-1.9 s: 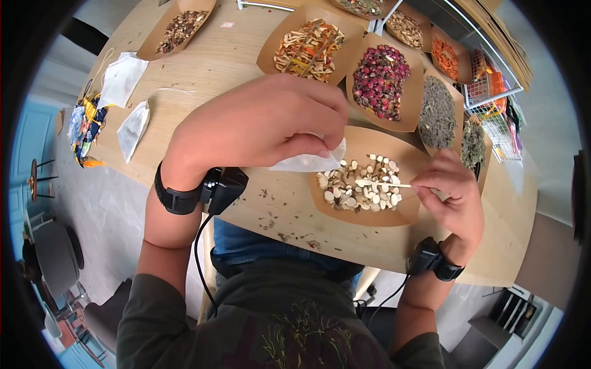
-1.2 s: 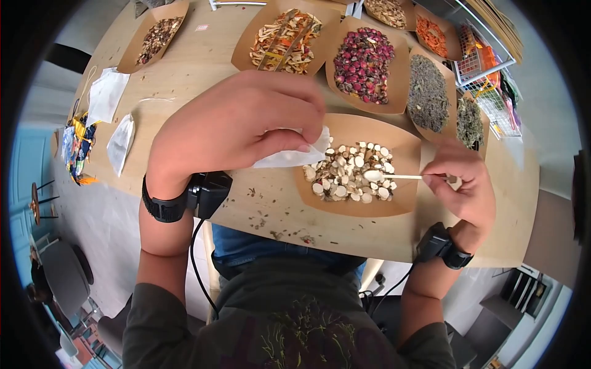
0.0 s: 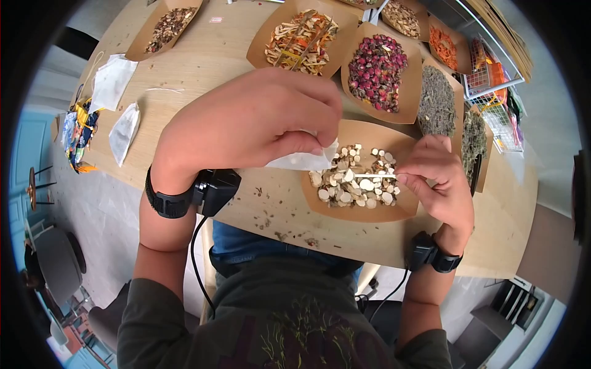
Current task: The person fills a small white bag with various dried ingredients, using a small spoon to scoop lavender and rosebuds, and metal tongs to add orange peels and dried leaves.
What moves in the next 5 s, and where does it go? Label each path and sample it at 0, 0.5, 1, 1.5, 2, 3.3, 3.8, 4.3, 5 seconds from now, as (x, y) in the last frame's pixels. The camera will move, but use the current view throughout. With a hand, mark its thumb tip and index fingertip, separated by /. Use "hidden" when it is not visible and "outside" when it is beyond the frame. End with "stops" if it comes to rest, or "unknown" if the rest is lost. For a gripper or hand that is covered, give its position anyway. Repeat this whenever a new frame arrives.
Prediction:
small white spoon: (372, 175) (364, 158) (380, 158) (358, 179) (371, 171) (359, 161) (372, 181) (368, 180) (372, 185)
right hand: (401, 180)/(402, 175) (396, 175)/(396, 165) (415, 171)/(414, 165) (390, 185)/(388, 183) (404, 179)/(406, 175) (397, 173)/(396, 169) (406, 183)/(404, 185) (402, 181)/(404, 180) (406, 189)/(405, 191)

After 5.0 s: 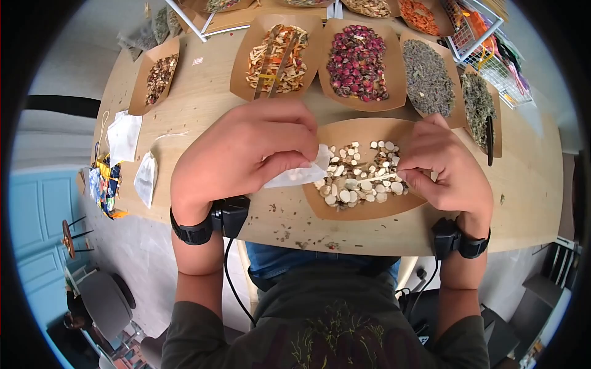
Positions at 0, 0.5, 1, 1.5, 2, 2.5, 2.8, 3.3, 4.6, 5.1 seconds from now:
small white drawstring bag: (299, 173) (293, 175) (301, 160) (302, 158) (302, 158) (305, 159) (306, 160) (303, 160) (300, 165) (299, 165)
small white spoon: (376, 178) (362, 181) (367, 166) (359, 169) (368, 160) (398, 159) (379, 177) (369, 173) (368, 167) (366, 162)
left hand: (303, 163)/(306, 154) (303, 163)/(304, 154) (300, 147)/(302, 141) (302, 148)/(302, 143) (301, 149)/(299, 144) stops
right hand: (412, 174)/(410, 177) (396, 173)/(396, 174) (403, 167)/(399, 163) (392, 171)/(388, 168) (400, 162)/(396, 159) (438, 163)/(436, 159) (418, 177)/(413, 176) (399, 173)/(396, 169) (400, 169)/(396, 168) (397, 165)/(398, 162)

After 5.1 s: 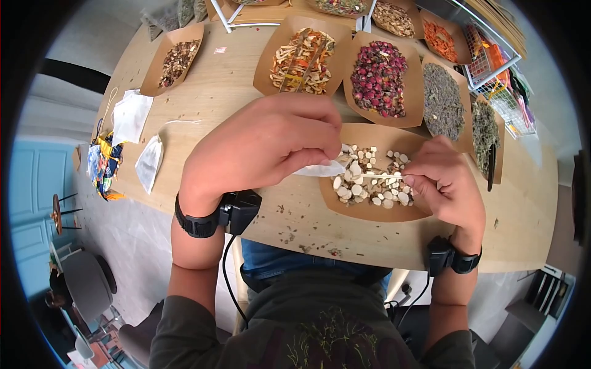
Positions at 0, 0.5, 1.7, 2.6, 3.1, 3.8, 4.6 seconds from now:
small white drawstring bag: (320, 170) (322, 170) (329, 184) (311, 118) (294, 132) (159, 167) (153, 171)
small white spoon: (380, 175) (389, 147) hidden (389, 189) (389, 189) (389, 189) (389, 182)
left hand: (322, 158)/(326, 153) (323, 158)/(327, 153) (313, 149)/(316, 150) (332, 174)/(355, 91) (325, 113)/(329, 99) (172, 139)/(169, 131) (329, 152)/(337, 129)
right hand: (408, 182)/(409, 178) (422, 165)/(421, 159) (366, 167)/(345, 118) (368, 109)/(370, 104) (413, 105)/(414, 100) (444, 133)/(439, 114) (425, 196)/(424, 190)

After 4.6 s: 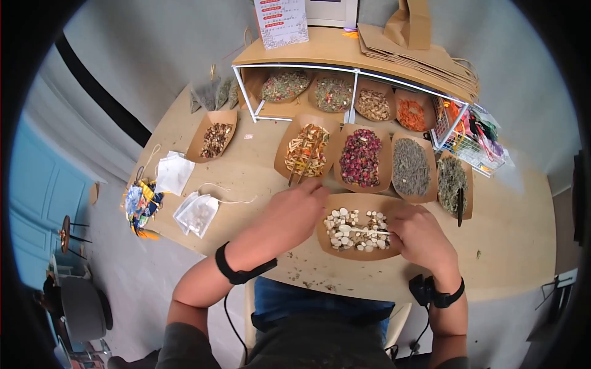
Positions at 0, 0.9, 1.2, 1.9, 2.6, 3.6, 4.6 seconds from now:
small white spoon: (367, 231) (373, 157) (369, 160) (365, 155) stops
paper tray of white root slices: (358, 228) (258, 175) (250, 141) (254, 145) stops
paper tray of orange peels: (307, 149) (307, 149) (307, 149) (307, 149) (304, 165) (375, 228) (349, 221)
metal tongs: (302, 164) (302, 164) (302, 164) (302, 164) (300, 184) (387, 224) hidden
small white drawstring bag: (174, 173) (174, 173) (174, 173) (178, 174) (175, 170) (326, 177) (320, 204)
left hand: (322, 211)/(326, 196) (211, 182)/(215, 181) (214, 152)/(216, 151) (175, 159)/(169, 154) (166, 166)/(162, 165) (307, 175)/(306, 167) (328, 217)/(328, 191)
right hand: (396, 238)/(395, 234) (382, 173)/(382, 170) (379, 176)/(378, 173) (326, 193)/(315, 181) (324, 212)/(313, 197) (418, 215)/(411, 209) (345, 219)/(333, 208)

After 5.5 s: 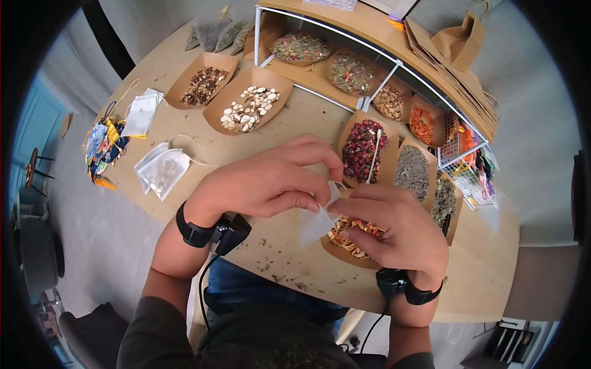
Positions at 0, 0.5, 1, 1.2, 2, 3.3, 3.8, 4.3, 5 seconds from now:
metal tongs: hidden (372, 226) (372, 226) (372, 226) (372, 226) (361, 221) (379, 262) (379, 257) (383, 242)
small white drawstring bag: (320, 216) (331, 195) (322, 207) (323, 206) (323, 210) (309, 216) (311, 211) (309, 221) (315, 223)
left hand: (316, 219)/(315, 205) (307, 195)/(313, 193) (305, 202)/(310, 200) (306, 201)/(309, 198) (312, 200)/(313, 193) (309, 209)/(311, 199) (305, 203)/(307, 197) (307, 217)/(313, 206) (309, 213)/(315, 204)
right hand: (349, 231)/(345, 219) (371, 186)/(366, 170) (349, 191)/(346, 172) (371, 177)/(372, 157) (365, 235)/(357, 210) (370, 243)/(375, 220) (384, 284)/(396, 266) (380, 273)/(391, 263) (386, 262)/(395, 251)

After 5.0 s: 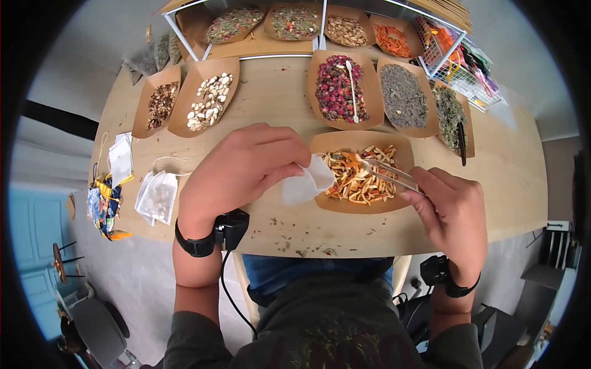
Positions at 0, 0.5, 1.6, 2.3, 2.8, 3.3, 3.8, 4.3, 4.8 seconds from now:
metal tongs: (392, 175) (358, 176) (399, 185) (365, 176) (343, 175) (403, 181) (397, 188) (411, 188) (408, 189)
right hand: (405, 196)/(411, 180) (372, 197)/(376, 172) (408, 201)/(419, 199) (375, 194)/(376, 177) (374, 196)/(376, 170) (409, 198)/(415, 175) (409, 204)/(413, 191) (422, 205)/(424, 185) (418, 205)/(421, 191)

